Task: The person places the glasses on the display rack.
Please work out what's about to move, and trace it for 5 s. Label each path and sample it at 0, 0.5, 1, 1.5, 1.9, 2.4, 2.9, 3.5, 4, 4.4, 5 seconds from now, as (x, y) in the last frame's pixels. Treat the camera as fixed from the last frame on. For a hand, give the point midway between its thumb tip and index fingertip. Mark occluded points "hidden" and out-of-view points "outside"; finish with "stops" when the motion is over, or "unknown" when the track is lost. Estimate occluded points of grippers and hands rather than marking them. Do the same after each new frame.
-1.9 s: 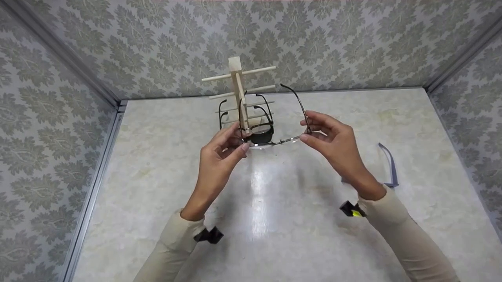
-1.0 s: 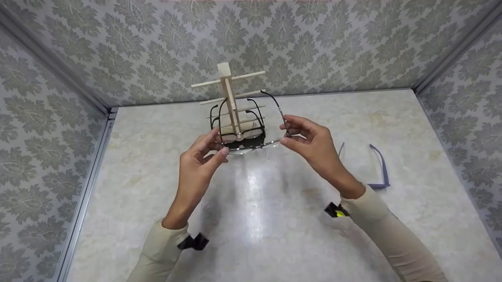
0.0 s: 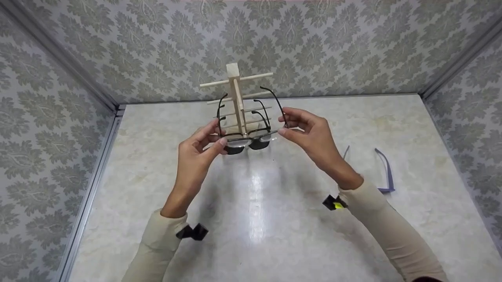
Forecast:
dark-framed clear-lens eyeglasses: (253, 138) (249, 132) (247, 128) (244, 123) (243, 121) stops
left hand: (218, 128) (217, 122) (214, 119) (211, 114) (211, 111) (209, 110) (209, 110) (201, 119) (213, 142) (228, 152) (256, 160)
right hand: (277, 119) (273, 114) (270, 111) (266, 106) (264, 105) (261, 104) (261, 104) (275, 110) (290, 123) (304, 136) (335, 147)

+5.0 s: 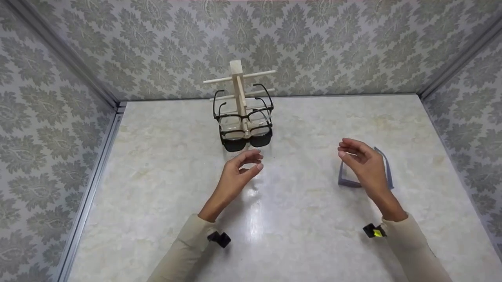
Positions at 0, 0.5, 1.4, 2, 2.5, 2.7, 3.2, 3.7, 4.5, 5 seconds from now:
purple-framed sunglasses: (361, 186) (361, 186) (361, 186) (361, 186) (361, 186) (354, 173) (356, 173) (360, 175) (344, 176) (334, 177)
left hand: (258, 157) (276, 161) (302, 168) (323, 172) (330, 172) (333, 171) (338, 172) (336, 172) (322, 167) (316, 167)
right hand: (336, 145) (355, 152) (392, 165) (396, 172) (387, 175) (384, 177) (383, 177) (379, 177) (363, 171) (358, 170)

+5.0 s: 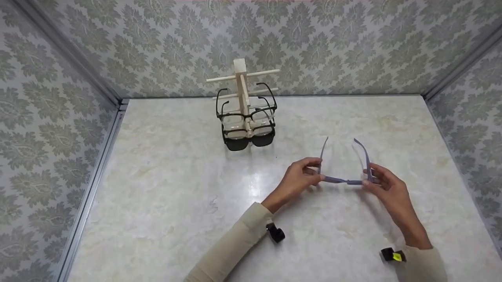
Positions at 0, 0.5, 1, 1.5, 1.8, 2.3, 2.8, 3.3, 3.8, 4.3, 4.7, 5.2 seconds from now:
purple-framed sunglasses: (345, 181) (338, 179) (332, 176) (328, 173) (327, 170) (325, 166) (324, 162) (327, 156) (327, 148) (325, 141) (319, 135) (310, 129)
left hand: (319, 167) (311, 165) (305, 163) (302, 160) (300, 158) (296, 153) (295, 148) (296, 142) (294, 134) (290, 127) (284, 122) (273, 117)
right hand: (361, 171) (353, 168) (348, 165) (345, 162) (343, 159) (342, 154) (344, 149) (347, 142) (349, 134) (349, 126) (345, 120) (335, 112)

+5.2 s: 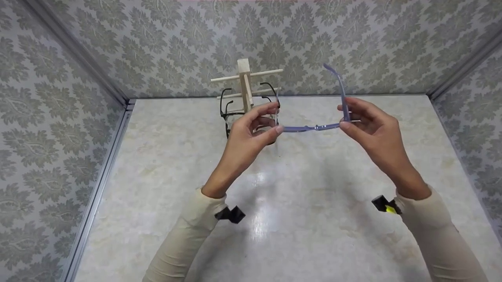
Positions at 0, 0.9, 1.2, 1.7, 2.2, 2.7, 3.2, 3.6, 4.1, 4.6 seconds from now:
purple-framed sunglasses: (313, 128) (296, 123) (289, 117) (274, 108) (259, 103) (251, 97) stops
left hand: (276, 115) (257, 111) (249, 106) (233, 99) (222, 93) (215, 88) stops
right hand: (338, 111) (320, 103) (314, 96) (298, 87) (285, 80) (276, 77) (272, 77) (271, 79) stops

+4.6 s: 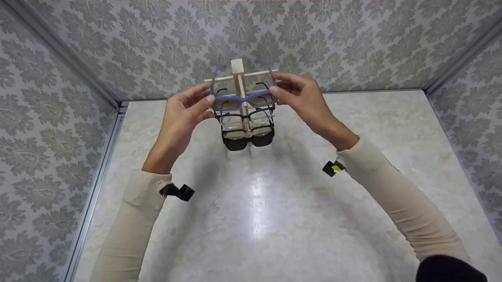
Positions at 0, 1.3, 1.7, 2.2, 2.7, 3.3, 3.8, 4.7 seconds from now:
left hand: (208, 90) (201, 125) (205, 138) (216, 146) (227, 152) (244, 166) (248, 172) unknown
right hand: (268, 81) (307, 110) (316, 121) (322, 141) (333, 150) (332, 157) (332, 160) (325, 165)

